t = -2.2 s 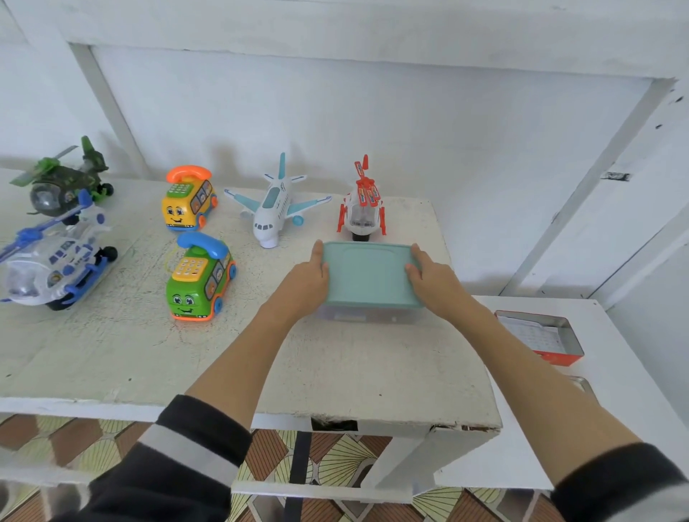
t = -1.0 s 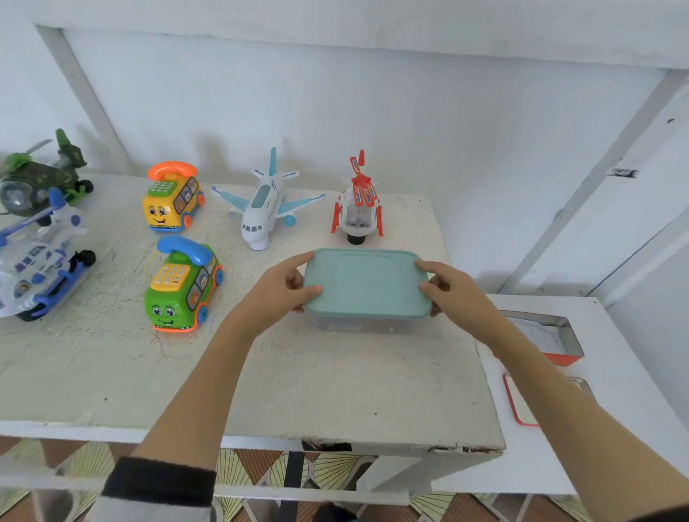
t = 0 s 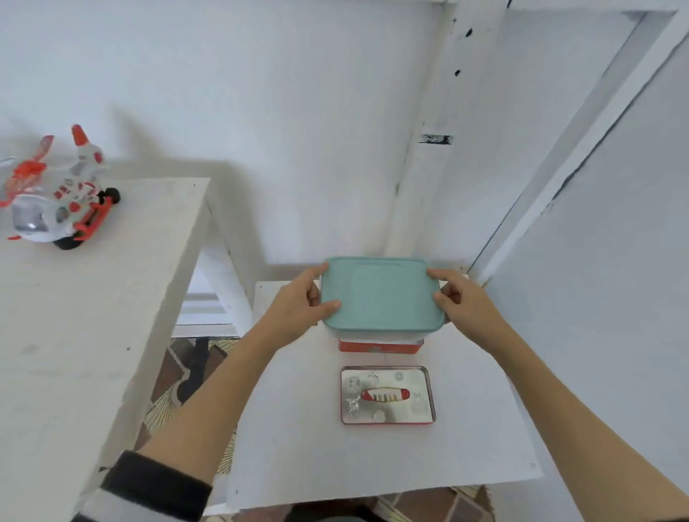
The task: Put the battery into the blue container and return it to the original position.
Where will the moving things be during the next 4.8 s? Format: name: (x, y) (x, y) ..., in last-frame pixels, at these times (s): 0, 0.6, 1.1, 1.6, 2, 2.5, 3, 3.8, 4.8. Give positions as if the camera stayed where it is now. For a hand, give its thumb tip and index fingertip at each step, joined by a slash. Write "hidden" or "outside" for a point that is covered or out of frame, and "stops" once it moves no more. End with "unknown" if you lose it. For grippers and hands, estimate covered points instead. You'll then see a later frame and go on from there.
plastic container with teal lid: (382, 296) (382, 303) (381, 312) (381, 315) (381, 310) (380, 308) (379, 309) (379, 308) (383, 306)
left hand: (334, 302)/(327, 263) (347, 314)/(345, 281) (348, 327)/(346, 298) (350, 327)/(346, 301) (347, 328)/(345, 303) (348, 326)/(344, 305) (350, 331)/(344, 309) (349, 331)/(345, 306) (344, 380)/(336, 366)
right hand: (437, 293)/(427, 272) (420, 312)/(413, 284) (416, 324)/(409, 297) (416, 326)/(407, 305) (415, 327)/(409, 303) (412, 323)/(409, 303) (407, 330)/(405, 310) (406, 330)/(403, 312) (426, 379)/(423, 359)

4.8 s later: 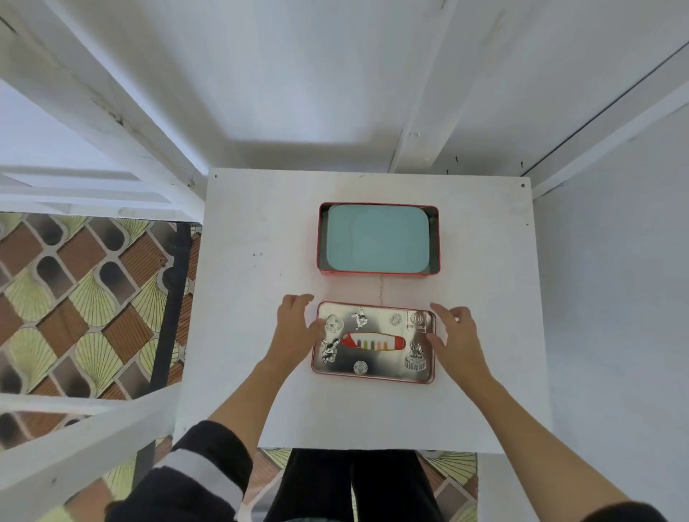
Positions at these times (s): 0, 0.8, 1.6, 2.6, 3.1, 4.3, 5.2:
red tin lid with shiny underside: (374, 342) (371, 339) (389, 259) (380, 230) (379, 236) stops
left hand: (319, 321)/(312, 299) (300, 350)/(307, 310) (282, 242)/(301, 261) (316, 242)/(315, 220) (320, 253)/(313, 229) (319, 264)/(314, 261) (327, 232)/(323, 193)
right hand: (431, 333)/(432, 305) (445, 340)/(434, 313) (508, 240)/(472, 257) (437, 252)/(445, 227) (436, 258)/(443, 231) (434, 265)/(438, 267) (415, 221)/(425, 202)

